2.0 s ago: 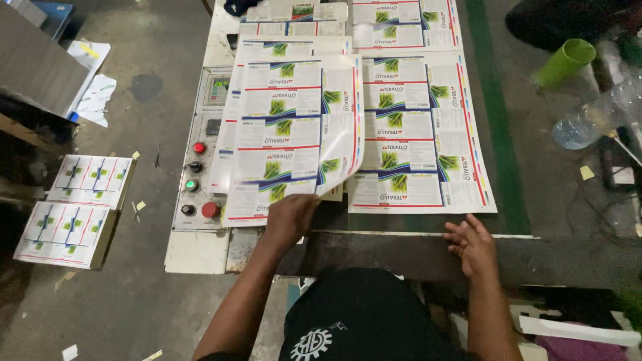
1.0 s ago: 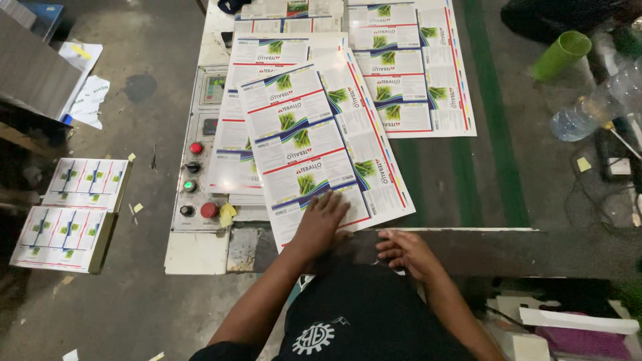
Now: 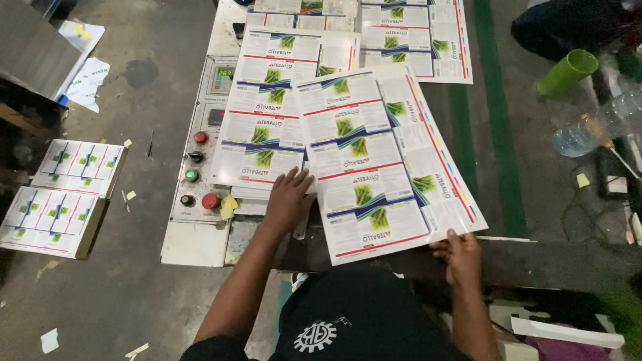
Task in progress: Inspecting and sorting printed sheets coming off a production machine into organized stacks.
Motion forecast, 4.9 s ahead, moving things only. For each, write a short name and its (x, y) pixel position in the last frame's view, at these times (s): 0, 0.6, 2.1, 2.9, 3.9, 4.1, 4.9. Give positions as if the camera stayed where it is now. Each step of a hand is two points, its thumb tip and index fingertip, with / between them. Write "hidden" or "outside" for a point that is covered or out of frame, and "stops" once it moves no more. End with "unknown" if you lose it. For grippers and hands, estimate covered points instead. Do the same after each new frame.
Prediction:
printed label sheet: (383, 160) (432, 171) (434, 24) outside outside outside hidden
printed label sheet: (276, 108) (276, 108) (341, 76) (397, 98) (439, 37) (405, 12) (405, 12)
printed label sheet: hidden hidden hidden (263, 105) (299, 84) (293, 69) (385, 142)
left hand: (316, 198)/(312, 179) (313, 192)/(298, 166) (308, 182)/(310, 178) (354, 186)/(352, 170) (294, 177)/(300, 173) (282, 153)/(283, 146) (327, 191)/(325, 176)
right hand: (449, 230)/(448, 225) (485, 254)/(484, 246) (454, 92)/(448, 90) (434, 181)/(434, 176) (462, 121)/(460, 117) (453, 131)/(453, 127) (439, 213)/(438, 208)

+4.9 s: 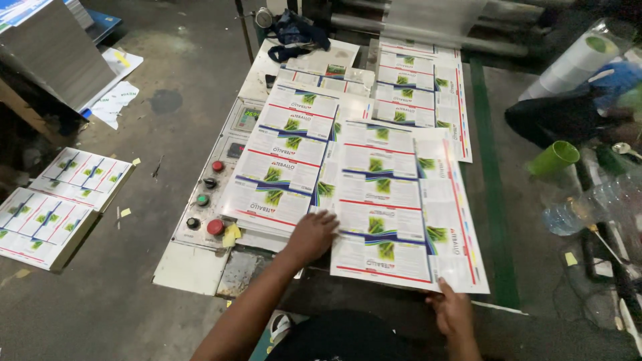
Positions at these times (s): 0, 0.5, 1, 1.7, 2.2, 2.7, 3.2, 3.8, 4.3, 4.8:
printed label sheet: (403, 204) (435, 219) (442, 179) (514, 150) (514, 150) (514, 150) (514, 150) (514, 150) hidden hidden
printed label sheet: (296, 155) (308, 152) (314, 156) (363, 215) (437, 225) (449, 234) (451, 199) (499, 121) stops
printed label sheet: hidden hidden hidden (271, 158) (271, 158) (318, 159) (325, 158) (367, 215) (427, 224) (457, 238)
printed label sheet: hidden hidden hidden hidden hidden hidden (381, 162) (381, 162) (381, 162) (409, 154)
left hand: (338, 240)/(337, 225) (307, 228)/(309, 226) (305, 229)/(307, 229) (391, 298)/(388, 284) (325, 241)/(326, 218) (319, 221)/(318, 221) (303, 209)/(305, 206) (400, 304)/(397, 292) (332, 253)/(333, 231) (320, 221)/(317, 221)
right hand: (441, 279)/(440, 274) (460, 304)/(462, 297) (452, 237)/(448, 234) (398, 280)/(388, 275) (478, 306)/(478, 296) (478, 321)/(476, 313) (471, 273)/(467, 269) (400, 294)/(393, 285) (474, 304)/(471, 299) (503, 334)/(502, 328)

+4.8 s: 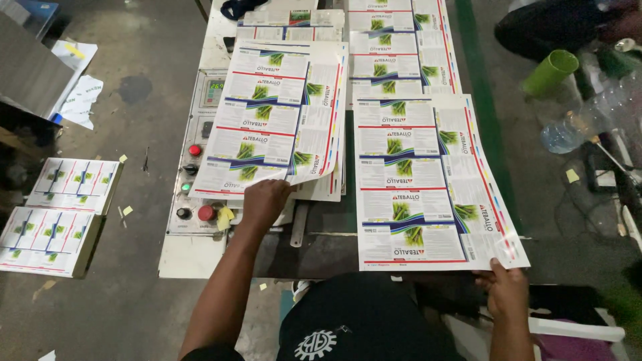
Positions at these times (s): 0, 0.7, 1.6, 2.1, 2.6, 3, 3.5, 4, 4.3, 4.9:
printed label sheet: (429, 180) (416, 155) (403, 31) (403, 31) (403, 31) (403, 31) (403, 31) (403, 31) (403, 31) hidden
printed label sheet: (275, 118) (275, 125) (318, 181) (407, 164) (424, 177) (421, 176) (411, 137) (392, 34) stops
printed label sheet: hidden (306, 183) (306, 183) (306, 183) (270, 123) (275, 125) (264, 140) (306, 177) (311, 170) (395, 197)
left hand: (291, 190)/(289, 190) (268, 181)/(267, 179) (374, 253)/(375, 241) (294, 223)/(290, 196) (281, 194)/(273, 198) (269, 198)/(273, 199) (240, 186)/(239, 181) (349, 243)/(351, 235) (319, 246)/(320, 236) (274, 214)/(276, 196)
right hand: (494, 260)/(493, 254) (468, 224)/(467, 219) (394, 239)/(387, 238) (465, 239)/(464, 233) (481, 254)/(481, 248) (474, 252)/(473, 246) (463, 215)/(464, 210) (362, 241)/(356, 233) (384, 233)/(381, 229) (461, 273)/(459, 267)

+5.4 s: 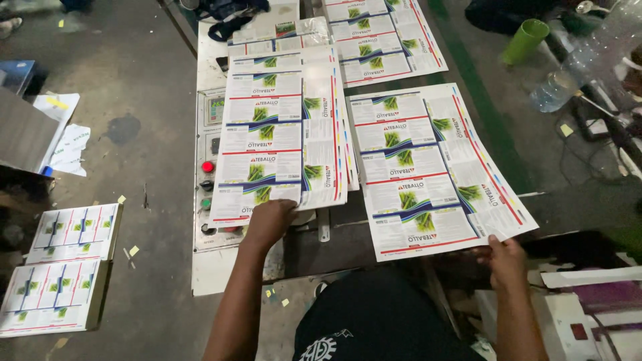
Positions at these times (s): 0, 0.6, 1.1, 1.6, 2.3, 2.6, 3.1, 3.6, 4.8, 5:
printed label sheet: (433, 170) (461, 124) outside outside outside outside outside outside hidden hidden
printed label sheet: (279, 142) (336, 138) (487, 146) (584, 123) (590, 119) (618, 109) (589, 2) stops
printed label sheet: hidden (376, 173) (376, 173) (376, 173) (390, 134) (385, 135) (380, 121) (437, 140) (486, 150) (483, 153)
printed label sheet: hidden hidden hidden hidden hidden hidden (354, 174) (354, 174) (327, 142) (332, 143)
left hand: (295, 211)/(292, 209) (275, 192)/(276, 184) (409, 237)/(415, 219) (363, 228)/(355, 200) (345, 217)/(338, 215) (342, 226)/(335, 218) (303, 178)/(301, 170) (432, 225)/(431, 211) (327, 182)/(325, 181) (329, 184)/(327, 182)
right hand: (491, 236)/(487, 232) (483, 196)/(480, 191) (413, 231)/(401, 222) (502, 214)/(497, 211) (508, 222)/(504, 219) (499, 222)/(495, 219) (489, 199)/(485, 195) (436, 218)/(425, 213) (524, 221)/(520, 217) (516, 222)/(513, 219)

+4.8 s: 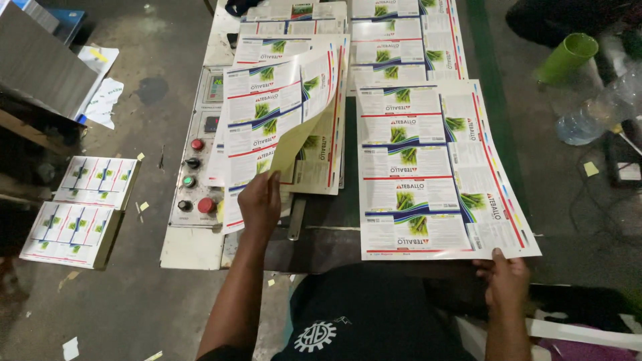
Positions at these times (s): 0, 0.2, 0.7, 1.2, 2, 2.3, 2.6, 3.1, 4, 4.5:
printed label sheet: (436, 170) (429, 173) (418, 144) (413, 37) stops
printed label sheet: (276, 135) (278, 138) (282, 144) (344, 167) (434, 177) (447, 180) (441, 181) (426, 170) (422, 88) (422, 88)
printed label sheet: (313, 160) (313, 160) (313, 160) (313, 160) (313, 160) (278, 114) (277, 117) (275, 118) (282, 123) (310, 186)
left hand: (278, 175)/(276, 174) (278, 178)/(277, 175) (290, 186)/(289, 181) (380, 235)/(384, 223) (307, 193)/(309, 182) (300, 180)/(297, 181) (293, 173)/(290, 175) (289, 169)/(281, 174) (341, 195)/(343, 186) (390, 252)/(391, 240)
right hand: (496, 249)/(494, 244) (488, 249)/(486, 244) (470, 214)/(469, 208) (407, 237)/(401, 225) (497, 246)/(497, 239) (504, 253)/(505, 247) (500, 254)/(500, 248) (474, 239)/(473, 234) (432, 216)/(427, 206) (404, 228)/(397, 218)

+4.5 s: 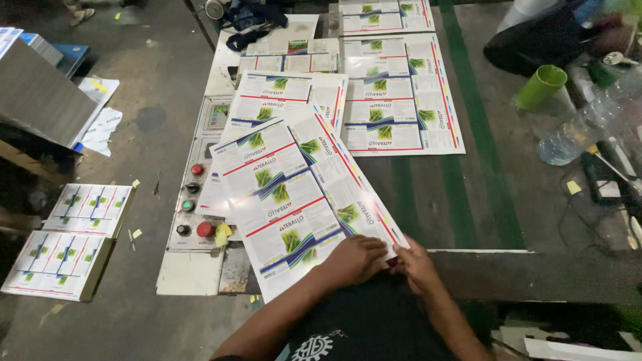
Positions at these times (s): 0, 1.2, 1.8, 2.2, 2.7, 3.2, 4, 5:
printed label sheet: (306, 201) (410, 174) (403, 148) (393, 99) (368, 37) stops
printed label sheet: (271, 110) (270, 146) (270, 141) (273, 141) (311, 150) (383, 171) (403, 160) (412, 88)
printed label sheet: hidden hidden (309, 192) (309, 192) (309, 192) (309, 192) (274, 142) (335, 154)
left hand: (384, 268)/(385, 256) (286, 212)/(284, 210) (267, 195)/(265, 192) (281, 201)/(280, 196) (356, 222)/(356, 213) (320, 219)/(319, 205) (281, 200)/(276, 201) (377, 243)/(380, 226)
right hand: (396, 245)/(389, 236) (488, 254)/(486, 245) (473, 215)/(473, 210) (455, 148)/(452, 147) (391, 223)/(387, 217) (458, 236)/(456, 230) (464, 224)/(461, 220) (387, 235)/(380, 230)

